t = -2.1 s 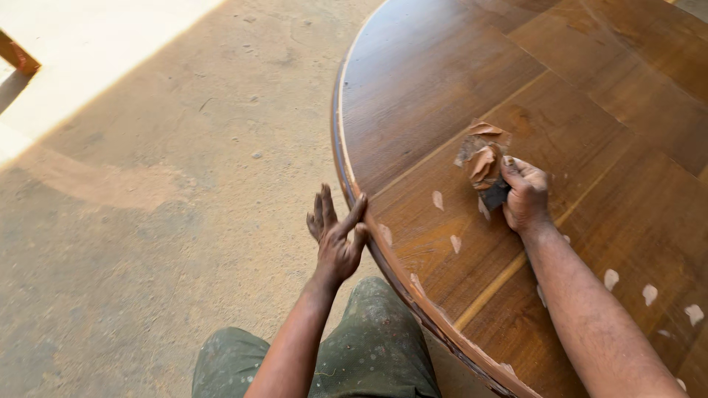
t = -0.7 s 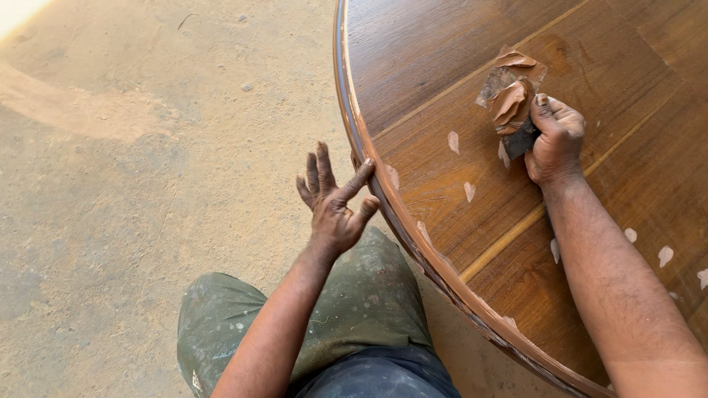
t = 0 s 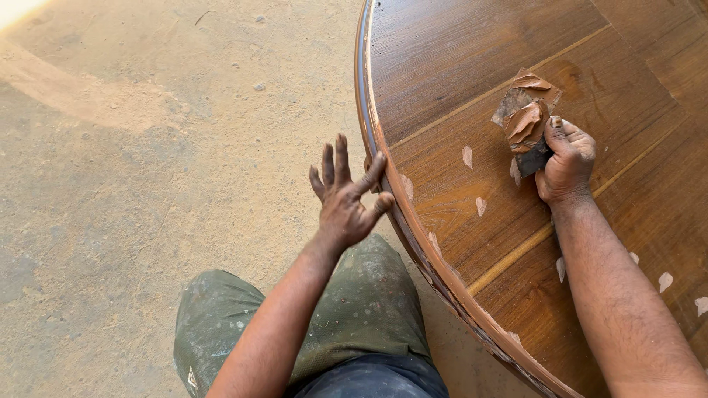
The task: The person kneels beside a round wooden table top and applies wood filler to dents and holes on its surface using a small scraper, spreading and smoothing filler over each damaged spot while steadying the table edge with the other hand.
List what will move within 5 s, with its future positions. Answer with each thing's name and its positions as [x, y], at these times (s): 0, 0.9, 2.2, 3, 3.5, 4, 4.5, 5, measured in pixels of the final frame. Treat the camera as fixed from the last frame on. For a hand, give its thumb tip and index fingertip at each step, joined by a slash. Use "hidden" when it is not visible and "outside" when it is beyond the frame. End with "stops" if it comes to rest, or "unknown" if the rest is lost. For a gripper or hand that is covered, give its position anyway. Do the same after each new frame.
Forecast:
metal scraper blades with brown wood filler: [528, 123] [523, 126] [500, 142] [412, 254] [449, 179] [497, 91] stops
left hand: [389, 202]/[383, 164] [442, 320]/[445, 266] [375, 298]/[372, 261] [400, 319]/[392, 240] [348, 255]/[367, 230] [365, 143]/[365, 115] [359, 126]/[378, 100] [365, 116]/[381, 93]
right hand: [556, 115]/[538, 119] [552, 122]/[535, 122] [525, 141]/[505, 141] [424, 234]/[409, 247] [475, 166]/[457, 177] [519, 81]/[509, 106] [518, 84]/[510, 112] [517, 84]/[506, 108]

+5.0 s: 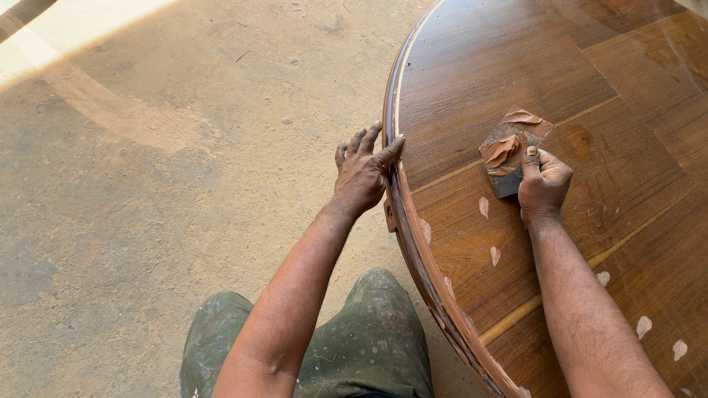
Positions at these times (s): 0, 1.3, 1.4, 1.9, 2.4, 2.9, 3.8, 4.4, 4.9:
metal scraper blades with brown wood filler: [509, 151] [509, 152] [510, 152] [511, 152] [512, 152] [514, 150] [514, 152] [510, 157] [489, 244]
left hand: [387, 161]/[404, 143] [383, 202]/[406, 185] [376, 197]/[399, 185] [369, 186]/[401, 177] [385, 240]/[425, 224] [382, 206]/[412, 180] [402, 298]/[447, 282] [437, 356]/[487, 362] [381, 329]/[377, 291]
right hand: [531, 146]/[520, 167] [531, 148]/[519, 167] [533, 147]/[522, 169] [535, 148]/[522, 165] [537, 149]/[526, 170] [538, 147]/[527, 168] [540, 148]/[523, 162] [539, 153]/[525, 173] [516, 235]/[495, 237]

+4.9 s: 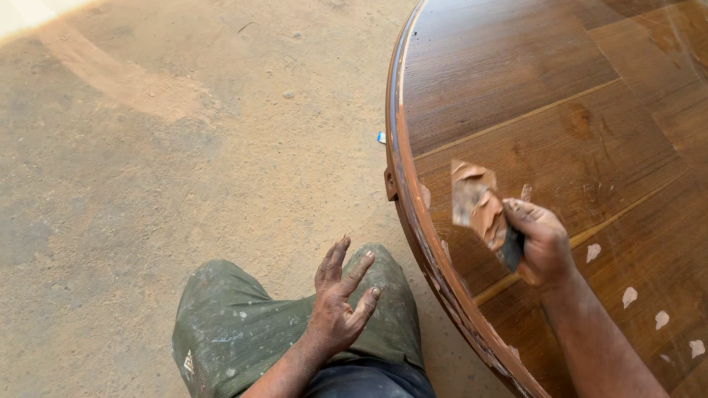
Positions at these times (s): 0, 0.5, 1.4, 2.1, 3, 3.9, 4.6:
metal scraper blades with brown wood filler: [485, 214] [450, 308] [527, 151] [540, 142] [540, 148] [500, 42] [499, 43]
left hand: [375, 293]/[373, 257] [406, 332]/[403, 271] [367, 275]/[360, 271] [351, 249]/[350, 248] [322, 217]/[323, 208] [377, 119]/[390, 106] [390, 120]/[399, 101]
right hand: [511, 205]/[491, 208] [459, 281]/[453, 302] [551, 149]/[541, 156] [567, 135]/[554, 136] [569, 143]/[554, 143] [524, 31]/[513, 46] [522, 39]/[513, 57]

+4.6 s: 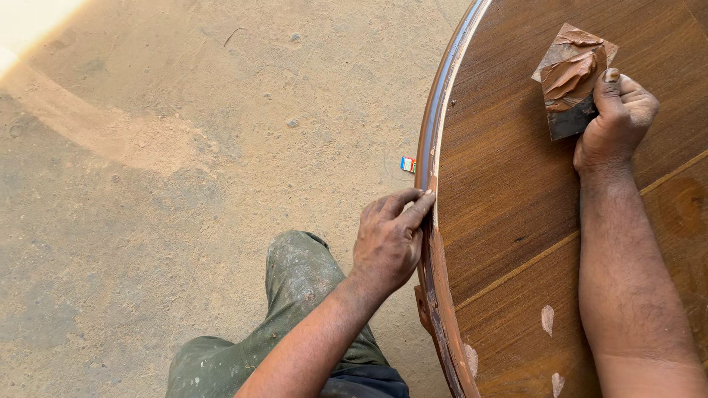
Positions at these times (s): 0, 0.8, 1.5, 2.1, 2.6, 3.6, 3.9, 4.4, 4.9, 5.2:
metal scraper blades with brown wood filler: [572, 80] [572, 79] [571, 79] [551, 81] [550, 82] [553, 91] stops
left hand: [420, 220]/[431, 196] [423, 268]/[433, 243] [415, 243]/[428, 215] [406, 192]/[417, 167] [408, 173]/[429, 145] [387, 202]/[420, 181] [391, 239]/[422, 226] [403, 262]/[431, 258] [389, 250]/[417, 240] [393, 275]/[423, 271]
right hand: [610, 76]/[593, 102] [606, 78]/[591, 100] [607, 79]/[595, 109] [588, 75]/[574, 111] [584, 72]/[570, 109] [589, 82]/[563, 104] [588, 81]/[563, 116] stops

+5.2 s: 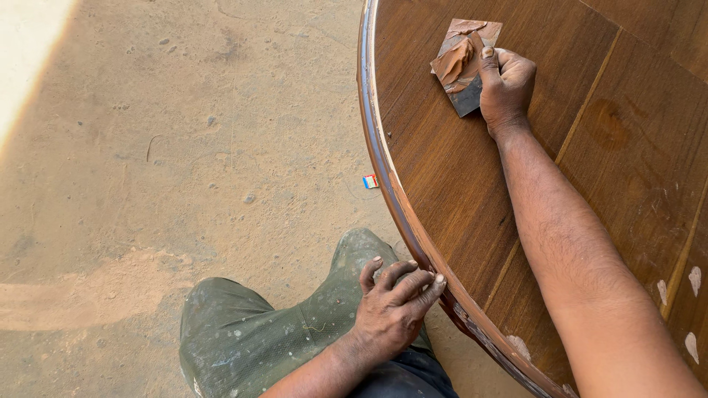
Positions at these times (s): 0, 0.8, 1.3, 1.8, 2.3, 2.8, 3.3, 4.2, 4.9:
left hand: [418, 285]/[442, 269] [374, 192]/[390, 171] [381, 187]/[383, 146] [374, 199]/[385, 162] [377, 197]/[392, 165] [391, 195]/[391, 163] [375, 153]/[376, 128] [427, 285]/[431, 239] [427, 302]/[432, 256]

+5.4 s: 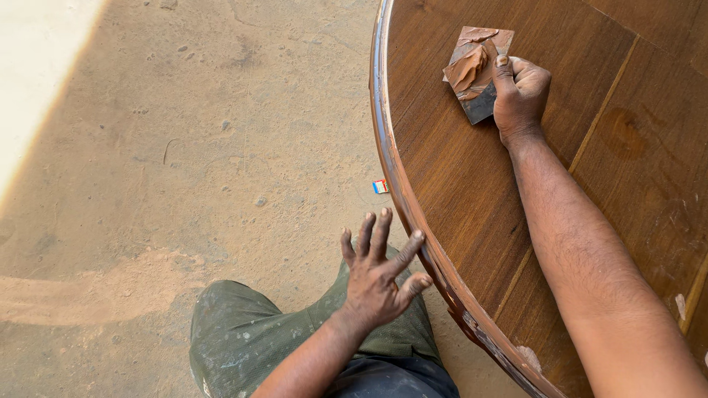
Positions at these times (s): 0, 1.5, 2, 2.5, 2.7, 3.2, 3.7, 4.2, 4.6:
metal scraper blades with brown wood filler: [475, 72] [477, 72] [478, 72] [438, 171] [427, 206] [506, 132] [548, 98] [541, 101] [539, 101]
left hand: [430, 281]/[423, 234] [439, 297]/[435, 243] [478, 384]/[488, 324] [412, 292]/[396, 218] [434, 288]/[416, 210] [412, 255]/[400, 248] [388, 227]/[411, 208] [385, 206]/[405, 208] [391, 206]/[409, 212]
right hand: [501, 53]/[492, 86] [507, 55]/[495, 86] [508, 58]/[497, 85] [464, 150]/[447, 167] [452, 185]/[432, 196] [538, 121]/[524, 128] [580, 88]/[563, 116] [574, 88]/[556, 118] [571, 90]/[553, 115]

